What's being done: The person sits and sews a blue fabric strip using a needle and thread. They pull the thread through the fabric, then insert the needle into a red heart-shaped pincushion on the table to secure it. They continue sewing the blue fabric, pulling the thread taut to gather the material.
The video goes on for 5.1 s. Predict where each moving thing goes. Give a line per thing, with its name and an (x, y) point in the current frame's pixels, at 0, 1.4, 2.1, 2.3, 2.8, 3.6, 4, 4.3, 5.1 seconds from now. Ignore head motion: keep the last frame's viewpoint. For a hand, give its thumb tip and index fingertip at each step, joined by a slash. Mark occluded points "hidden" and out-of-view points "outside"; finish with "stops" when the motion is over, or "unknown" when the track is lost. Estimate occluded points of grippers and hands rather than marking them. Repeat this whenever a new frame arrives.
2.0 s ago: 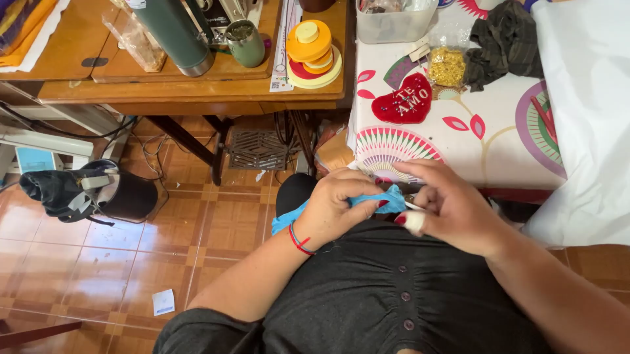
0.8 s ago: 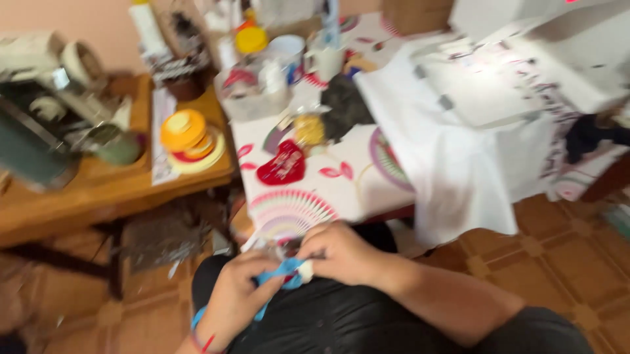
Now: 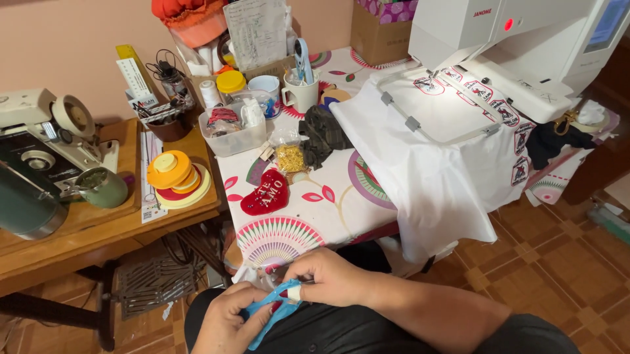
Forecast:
left hand: (275, 306)/(280, 300) (274, 310)/(277, 312) (266, 311)/(266, 318) (275, 311)/(275, 313) (265, 297)/(261, 303) (264, 303)/(263, 301) (264, 307)/(266, 305) (259, 303)/(258, 307) (262, 309)/(267, 299)
right hand: (286, 294)/(284, 291) (283, 309)/(280, 304) (288, 300)/(287, 297) (282, 303)/(282, 300) (291, 293)/(279, 283) (287, 288)/(281, 283) (284, 297)/(276, 291) (295, 293)/(282, 271) (291, 290)/(284, 286)

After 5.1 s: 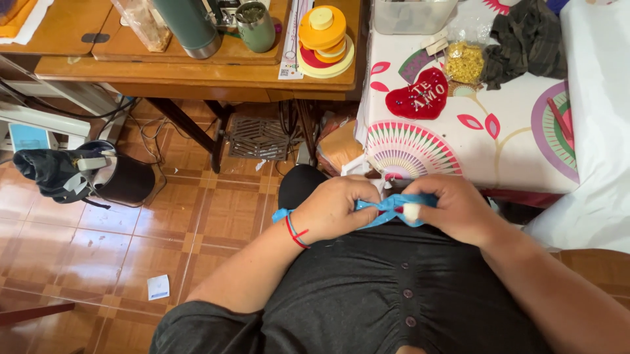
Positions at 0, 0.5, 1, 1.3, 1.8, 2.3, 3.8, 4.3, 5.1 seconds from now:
blue fabric strip: (389, 206) (385, 212) (374, 215) (373, 215) (379, 211) (382, 210) (381, 203) (347, 177) (304, 220)
white elastic band: hidden hidden hidden hidden hidden hidden hidden (447, 181) (446, 199)
left hand: (377, 211)/(385, 204) (377, 207)/(380, 207) (385, 199)/(390, 196) (391, 194)/(399, 193) (387, 193)/(394, 198) (386, 190)/(391, 200) (387, 199)/(391, 197) (336, 168)/(340, 169) (404, 192)/(410, 199)
right hand: (407, 207)/(401, 200) (407, 204)/(405, 204) (405, 191)/(387, 174) (403, 197)/(386, 174) (410, 193)/(397, 175) (408, 192)/(400, 177) (403, 202)/(400, 190) (454, 192)/(445, 173) (436, 206)/(427, 195)

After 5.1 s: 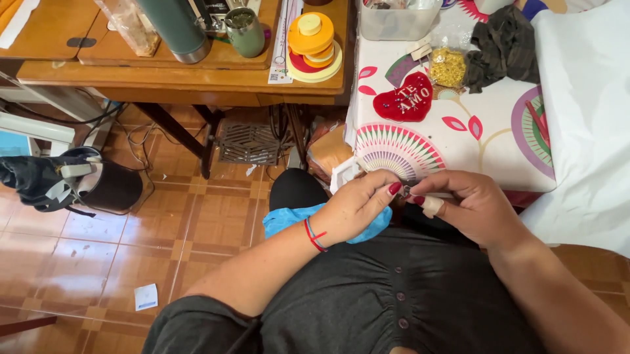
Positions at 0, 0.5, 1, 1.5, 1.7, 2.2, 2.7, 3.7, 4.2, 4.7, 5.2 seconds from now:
blue fabric strip: (295, 218) (294, 218) (294, 218) (294, 218) (294, 218) (292, 214) (293, 214) (332, 192) (332, 189) (333, 188) (338, 118)
red heart-shaped pincushion: (405, 99) (405, 99) (405, 99) (405, 99) (405, 99) (405, 99) (405, 99) (416, 87) (412, 96) stops
white elastic band: (433, 196) (423, 192) (418, 202) (425, 210) (426, 210) (425, 209) (395, 216) (437, 91) hidden hidden hidden
left hand: (393, 188)/(398, 196) (387, 185)/(391, 200) (387, 188)/(391, 206) (390, 192)/(389, 210) (391, 194)/(388, 212) (389, 200)/(384, 215) (379, 180)/(379, 192) (423, 101)/(412, 63) (415, 114)/(417, 79) (416, 116)/(418, 82) (417, 118)/(422, 81)
right hand: (423, 203)/(415, 192) (410, 202)/(410, 180) (407, 202)/(400, 187) (407, 202)/(398, 192) (409, 202)/(398, 193) (411, 207)/(401, 194) (388, 225)/(383, 204) (450, 97)/(438, 86) (444, 93)/(433, 85) (442, 91)/(432, 83) (439, 84)/(432, 77)

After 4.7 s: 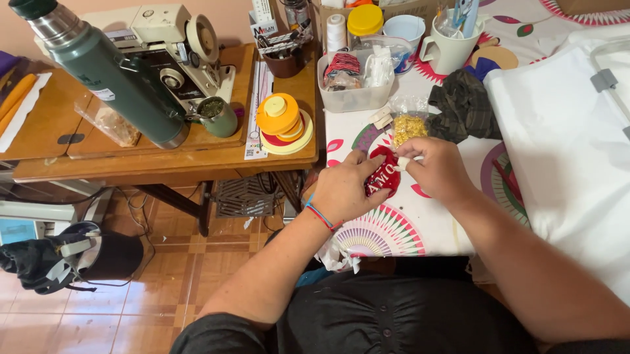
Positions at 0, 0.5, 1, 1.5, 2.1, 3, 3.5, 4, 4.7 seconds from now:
blue fabric strip: (311, 275) (310, 202) stops

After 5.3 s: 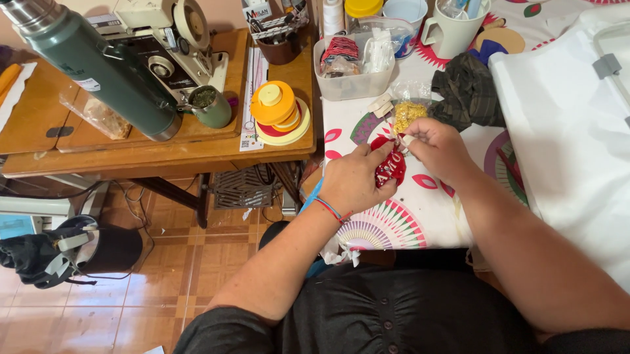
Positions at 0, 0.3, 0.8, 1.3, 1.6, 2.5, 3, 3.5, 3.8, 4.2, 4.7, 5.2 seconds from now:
blue fabric strip: (312, 195) (313, 195) (312, 199) (313, 196) (309, 195) (283, 280) (261, 280) outside (280, 324) outside outside (258, 342)
red heart-shaped pincushion: (388, 164) (390, 163) (393, 163) (391, 162) (397, 155) (392, 154) stops
white elastic band: (457, 208) (457, 210) (458, 210) (457, 210) hidden hidden (399, 229) outside outside outside (425, 285) (415, 287)
thin metal loop turner: hidden hidden hidden hidden hidden (244, 98) hidden hidden hidden (357, 284) (364, 287) hidden
left hand: (394, 184)/(390, 146) (396, 184)/(392, 148) (397, 183)/(392, 148) (396, 182)/(390, 146) (410, 179)/(394, 128) (256, 136)/(249, 135) (226, 140)/(221, 142) outside (266, 282)/(272, 274) (341, 308)/(362, 282) (350, 309)/(371, 287) (361, 301)/(365, 306)
right hand: (414, 144)/(406, 140) (411, 150)/(402, 147) (410, 149)/(402, 148) (409, 148)/(401, 144) (451, 125)/(451, 110) (408, 225)/(396, 217) (409, 238)/(384, 231) outside unknown

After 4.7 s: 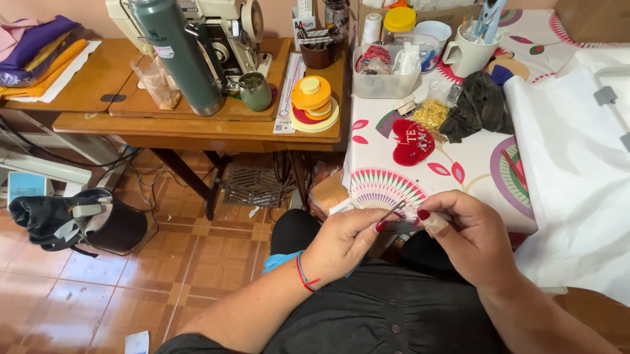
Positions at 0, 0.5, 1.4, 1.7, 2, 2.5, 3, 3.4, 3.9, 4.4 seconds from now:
blue fabric strip: (281, 262) (292, 257) (345, 261) (364, 262) (352, 267) (295, 249) (291, 250) stops
white elastic band: (441, 216) (432, 220) (417, 225) (426, 217) (425, 218) (412, 219) (399, 221) (392, 245) (385, 223) (387, 223)
thin metal loop turner: (392, 211) hidden hidden (400, 236) (395, 234) (386, 231) (309, 211) (302, 215) (291, 222) (306, 217)
left hand: (379, 226)/(396, 216) (383, 235)/(386, 241) (404, 243)/(405, 237) (399, 236)/(410, 239) (399, 237)/(403, 253) (387, 226)/(389, 225) (381, 227)/(385, 222) (381, 225)/(385, 219) (376, 220)/(372, 220) (382, 231)/(378, 224)
right hand: (426, 217)/(424, 213) (399, 223)/(395, 216) (424, 200)/(409, 188) (442, 184)/(421, 178) (438, 195)/(414, 188) (415, 212)/(410, 199) (397, 229)/(395, 210) (390, 232)/(388, 211) (389, 234)/(386, 231) (394, 226)/(389, 227)

